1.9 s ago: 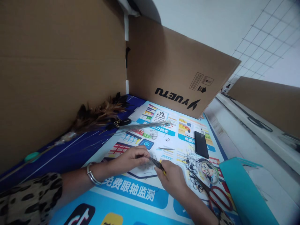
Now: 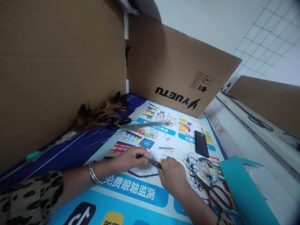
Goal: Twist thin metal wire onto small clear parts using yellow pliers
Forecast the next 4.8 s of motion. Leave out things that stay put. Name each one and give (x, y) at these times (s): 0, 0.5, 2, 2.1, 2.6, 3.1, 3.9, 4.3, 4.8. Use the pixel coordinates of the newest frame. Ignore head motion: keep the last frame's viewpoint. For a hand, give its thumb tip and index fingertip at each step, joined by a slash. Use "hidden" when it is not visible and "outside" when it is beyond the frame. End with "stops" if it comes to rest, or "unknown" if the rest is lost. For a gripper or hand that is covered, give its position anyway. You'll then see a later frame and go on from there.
right hand: (160, 169)/(162, 167) (160, 169)/(162, 167) (158, 167)/(163, 172) (158, 168)/(162, 172) (157, 169)/(162, 173) (155, 169)/(158, 172) stops

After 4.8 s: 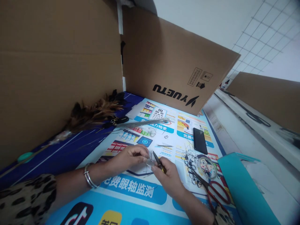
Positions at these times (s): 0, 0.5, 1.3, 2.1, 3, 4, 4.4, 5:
yellow-handled pliers: (159, 162) (162, 159) (160, 160) (161, 158) (163, 158) (166, 161) (163, 160) (165, 158)
small clear part with thin wire: (150, 161) (149, 155) (148, 157) (151, 157) (153, 158) (146, 155) stops
left hand: (148, 159)/(148, 160) (146, 154)/(145, 156) (146, 156)/(146, 160) (148, 156)/(147, 158) (148, 156)/(152, 155) (144, 153)/(143, 157) stops
right hand: (154, 167)/(158, 170) (159, 162)/(162, 166) (162, 164)/(163, 163) (157, 163)/(157, 163) (158, 161)/(158, 163) (165, 164)/(170, 163) (164, 163)/(168, 163) (165, 161)/(170, 160)

